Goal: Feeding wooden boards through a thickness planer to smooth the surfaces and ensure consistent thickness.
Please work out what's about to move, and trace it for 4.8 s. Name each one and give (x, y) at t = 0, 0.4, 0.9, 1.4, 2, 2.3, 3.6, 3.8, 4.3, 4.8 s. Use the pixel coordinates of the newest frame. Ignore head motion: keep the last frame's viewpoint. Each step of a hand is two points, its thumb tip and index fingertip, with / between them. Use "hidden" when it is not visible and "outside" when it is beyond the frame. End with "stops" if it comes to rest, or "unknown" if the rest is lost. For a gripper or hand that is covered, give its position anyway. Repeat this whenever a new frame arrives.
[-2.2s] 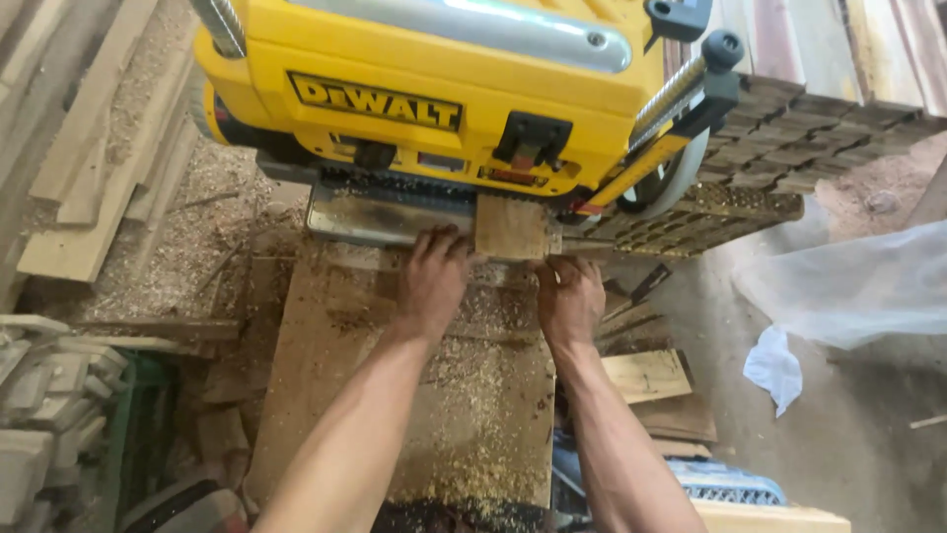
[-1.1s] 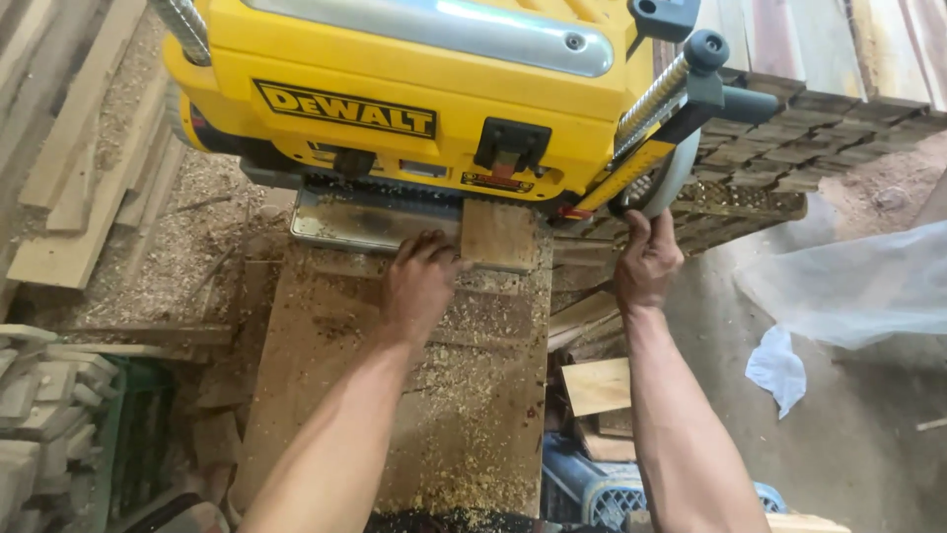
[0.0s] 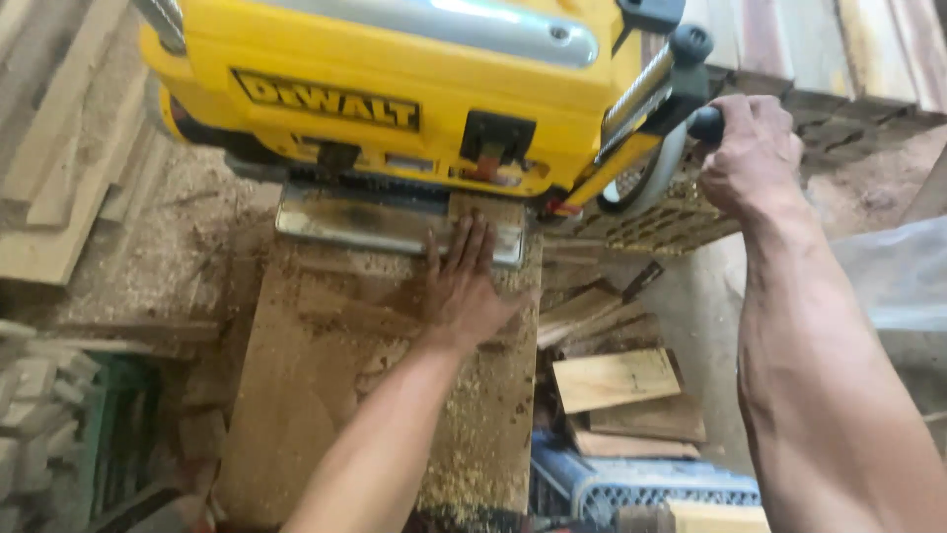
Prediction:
left hand: (540, 284)/(489, 217) (538, 274)/(494, 199) (528, 294)/(482, 214) (518, 313)/(479, 226) (464, 328)/(405, 257) (431, 386)/(373, 316) (413, 469)/(368, 382) (413, 469)/(368, 382) (409, 466)/(369, 384) (413, 472)/(369, 385)
right hand: (726, 140)/(713, 104) (660, 221)/(662, 191) (653, 250)/(652, 198) (643, 273)/(659, 200) (450, 452)/(498, 401) (458, 460)/(502, 401) (456, 466)/(501, 400) (458, 462)/(499, 399) (471, 468)/(499, 400) (465, 474)/(499, 402)

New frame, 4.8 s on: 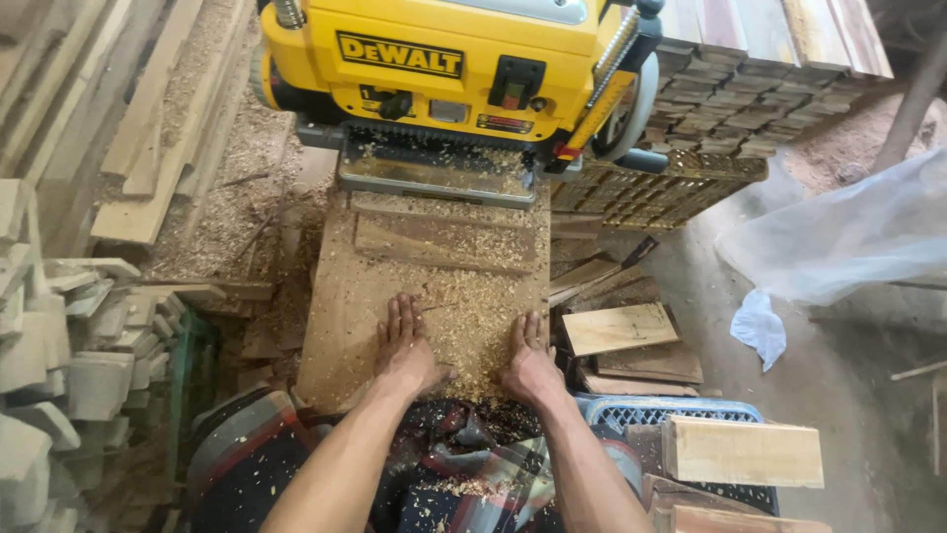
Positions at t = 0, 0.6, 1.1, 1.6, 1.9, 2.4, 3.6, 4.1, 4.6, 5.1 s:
planer handwheel with black crank handle: (627, 108) (627, 108) (627, 108) (627, 108) (627, 108) (627, 108) (627, 108) (627, 108) (627, 108) (636, 137)
pale tan wooden board: (746, 452) (746, 452) (742, 442) (739, 444) (755, 461) (801, 458) (463, 251) (463, 226) (451, 239) (443, 255)
left hand: (454, 377)/(414, 308) (444, 367)/(404, 296) (616, 395)/(628, 354) (718, 462)/(716, 421) (784, 450)/(760, 438) (843, 467)/(825, 470) (452, 328)/(412, 278) (472, 351)/(463, 257) (533, 253)/(513, 190) (567, 244)/(534, 185)
right hand: (498, 374)/(522, 320) (494, 372)/(517, 314) (705, 438)/(723, 447) (723, 468)/(731, 471) (787, 491)/(778, 496) (868, 526)/(846, 500) (458, 339)/(485, 306) (465, 311)/(478, 283) (573, 261)/(576, 242) (638, 166)/(639, 151)

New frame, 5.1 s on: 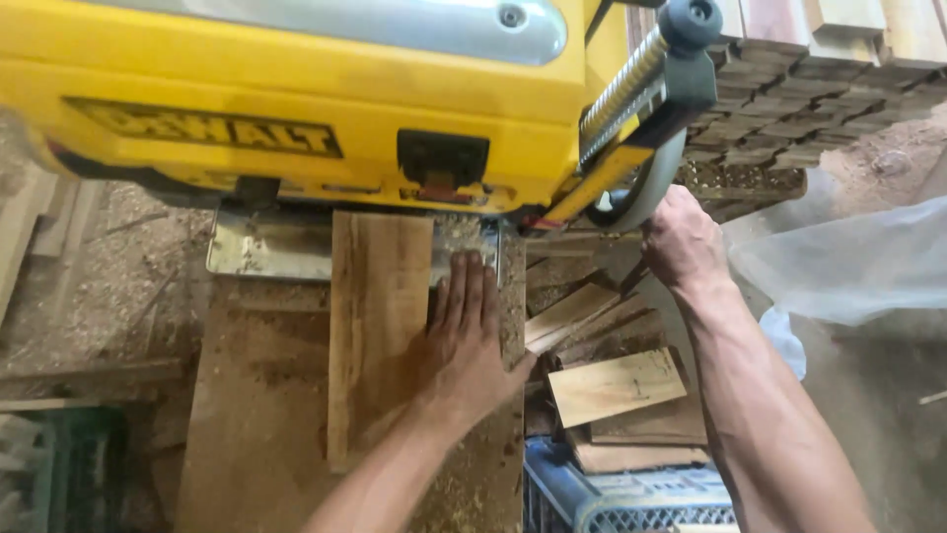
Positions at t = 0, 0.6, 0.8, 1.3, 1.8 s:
planer handwheel with black crank handle: (639, 185) (648, 179) (641, 185) (658, 174) (637, 183)
left hand: (535, 357)/(490, 269) (514, 344)/(490, 262) (519, 348)/(490, 261) (501, 355)/(488, 270) (494, 346)/(487, 259)
right hand: (641, 217)/(643, 196) (751, 97)/(750, 91) (708, 209)/(708, 200) (647, 168)/(645, 157) (540, 359)/(543, 316)

